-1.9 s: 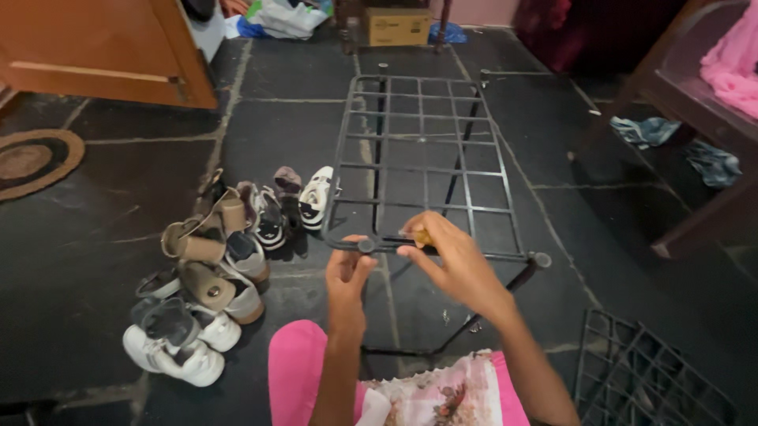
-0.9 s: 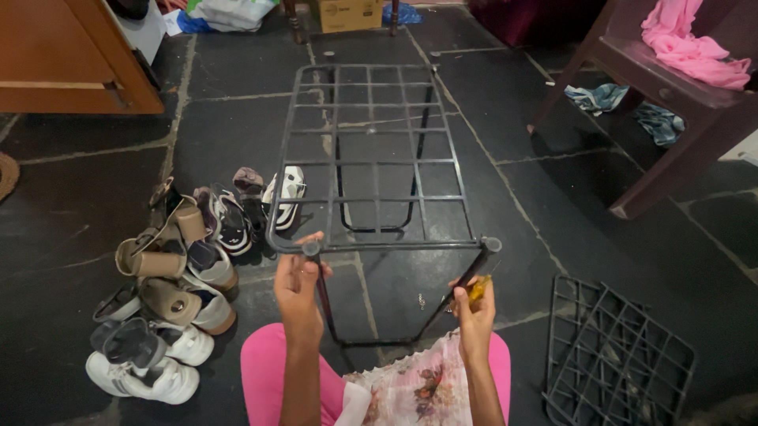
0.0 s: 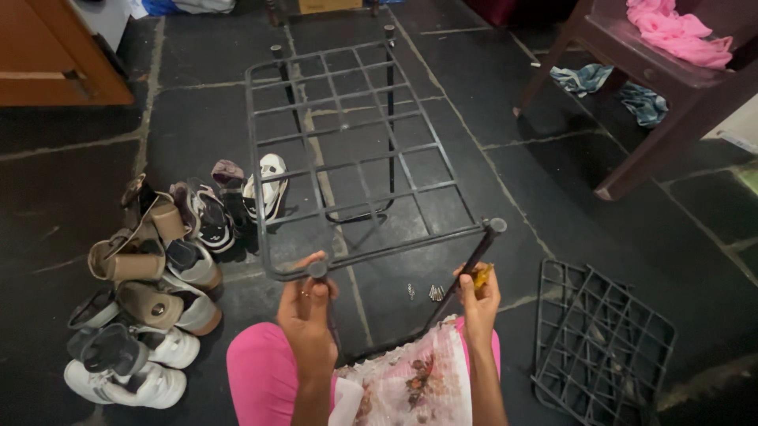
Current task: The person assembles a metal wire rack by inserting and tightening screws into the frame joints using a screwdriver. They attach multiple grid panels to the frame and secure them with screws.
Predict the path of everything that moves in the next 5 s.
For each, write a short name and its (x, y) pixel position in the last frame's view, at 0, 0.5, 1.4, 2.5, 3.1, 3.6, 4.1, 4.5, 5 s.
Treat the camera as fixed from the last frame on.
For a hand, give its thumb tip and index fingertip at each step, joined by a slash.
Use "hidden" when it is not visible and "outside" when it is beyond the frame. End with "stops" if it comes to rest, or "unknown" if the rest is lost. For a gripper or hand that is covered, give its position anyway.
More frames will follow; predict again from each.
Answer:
black metal wire rack: (353, 159) (367, 154) (362, 150) (364, 148) stops
yellow-handled screwdriver: (480, 277) (485, 277) (517, 276) (518, 266) (516, 280) (509, 260) (518, 267) (520, 257) (506, 250)
left hand: (323, 282)/(315, 257) (331, 263)/(317, 234) (456, 224)/(474, 216) (479, 220)/(484, 212) (479, 217)/(484, 210) stops
right hand: (464, 273)/(466, 269) (473, 279)/(473, 270) (509, 290)/(518, 272) (526, 288)/(517, 262) (504, 279)/(511, 255) (510, 292)/(509, 252) (505, 266)/(513, 254) (520, 281)/(520, 246) (507, 274)/(509, 246)

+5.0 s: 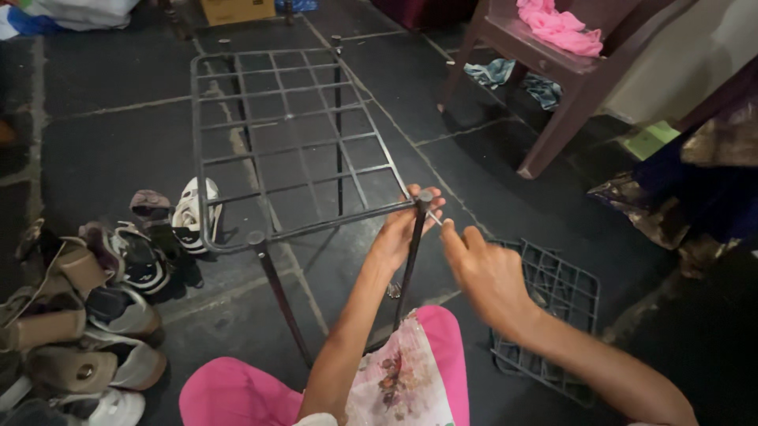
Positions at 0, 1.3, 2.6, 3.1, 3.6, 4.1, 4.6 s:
black metal wire rack: (296, 149) (296, 150) (298, 161) (298, 166) (303, 169) stops
yellow-handled screwdriver: (445, 230) (445, 231) (477, 273) (477, 275) (480, 275) (469, 264) (471, 256)
left hand: (415, 205)/(417, 194) (423, 205)/(422, 197) (423, 217)/(427, 209) (433, 216)/(432, 212) stops
right hand: (450, 252)/(447, 225) (449, 253)/(447, 229) (470, 278)/(477, 262) (469, 278)/(473, 254) (473, 278)/(475, 254) (466, 274)/(468, 253) (480, 263)/(469, 253)

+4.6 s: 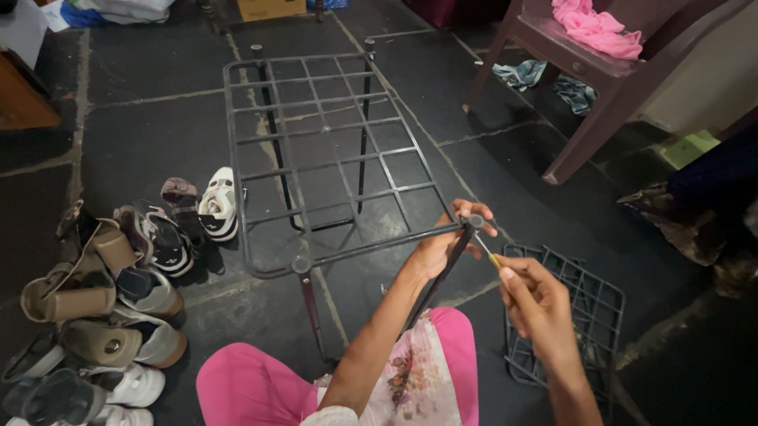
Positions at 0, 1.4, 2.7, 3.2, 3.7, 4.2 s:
black metal wire rack: (334, 161) (329, 160) (343, 161) (271, 201) (251, 197) (260, 163)
yellow-handled screwdriver: (497, 265) (514, 276) (436, 295) (429, 276) (423, 258) (418, 242)
left hand: (463, 222)/(465, 216) (446, 221)/(460, 198) (251, 269)/(255, 243) (298, 349)/(261, 331) (365, 305)/(320, 287) (329, 263)/(298, 248)
right hand: (506, 273)/(495, 262) (515, 284)/(517, 272) (424, 293)/(425, 292) (401, 250)/(401, 248) (383, 213)/(381, 213) (409, 236)/(414, 245)

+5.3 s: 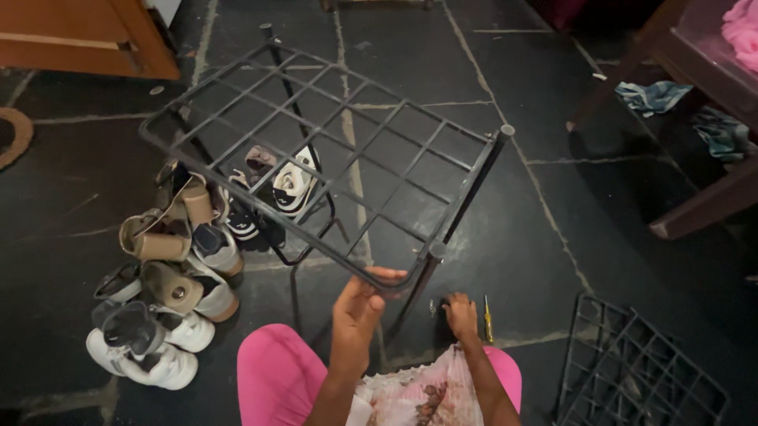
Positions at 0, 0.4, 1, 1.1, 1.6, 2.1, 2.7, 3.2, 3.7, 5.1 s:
small metal fastener: hidden hidden hidden hidden hidden hidden (385, 330) hidden hidden (419, 250)
left hand: (380, 296)/(388, 272) (413, 319)/(397, 280) (364, 313)/(358, 312) (366, 314)/(361, 314) (370, 315)/(366, 315) (371, 316)/(370, 315) (391, 326)/(388, 336) (403, 339)/(411, 343) (401, 340)/(406, 343) (410, 255)/(411, 244)
right hand: (439, 299)/(445, 289) (443, 296)/(444, 294) (432, 300)/(441, 300) (431, 300)/(442, 300) (444, 289)/(448, 288) (435, 302)/(435, 296) (404, 344)/(407, 340) (401, 345)/(403, 339) (398, 345)/(398, 338) (449, 259)/(439, 242)

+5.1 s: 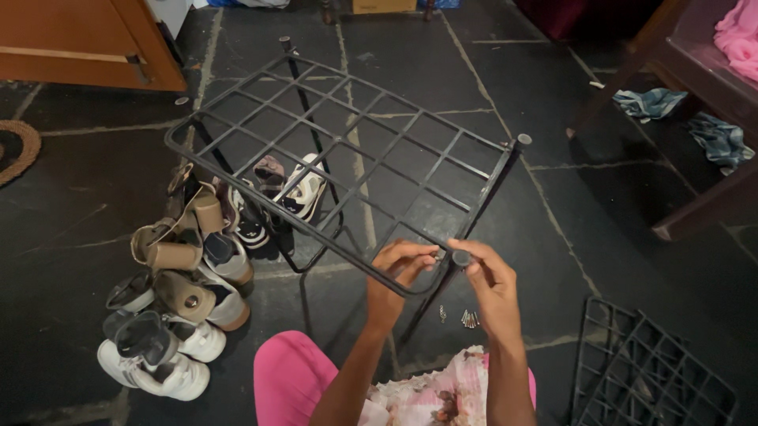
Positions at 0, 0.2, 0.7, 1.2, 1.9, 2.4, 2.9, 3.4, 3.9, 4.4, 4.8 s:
left hand: (431, 260)/(432, 249) (431, 262)/(431, 251) (427, 264)/(428, 258) (422, 261)/(430, 256) (430, 264)/(432, 262) (424, 269)/(430, 268) (429, 258)/(417, 244) (429, 258)/(426, 239) (422, 252)/(430, 250) (437, 252)/(432, 249) (434, 257)/(437, 252)
right hand: (469, 264)/(458, 247) (469, 259)/(453, 251) (462, 272)/(444, 258) (461, 268)/(440, 256) (464, 270)/(442, 257) (465, 268)/(443, 253) (463, 265)/(441, 251) (468, 263)/(447, 249) stops

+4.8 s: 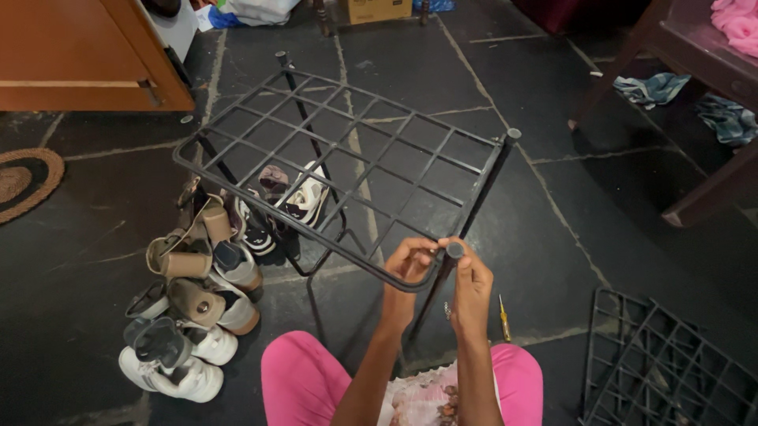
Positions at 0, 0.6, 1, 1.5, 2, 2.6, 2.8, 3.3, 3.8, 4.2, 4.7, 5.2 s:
yellow-handled screwdriver: (503, 319) (503, 319) (503, 319) (504, 315) (521, 266) (475, 280) (464, 279) (448, 287) (445, 293) (431, 303) (443, 301) (439, 308)
right hand: (466, 256)/(445, 245) (523, 273)/(515, 271) (522, 299)/(531, 303) (490, 317)/(500, 314) (515, 270)/(519, 261) (500, 294)/(498, 274) (500, 294)/(494, 273) (495, 297)/(491, 268) (486, 296)/(489, 276) (483, 297)/(489, 282) (487, 292)/(484, 272) (474, 297)/(485, 287)

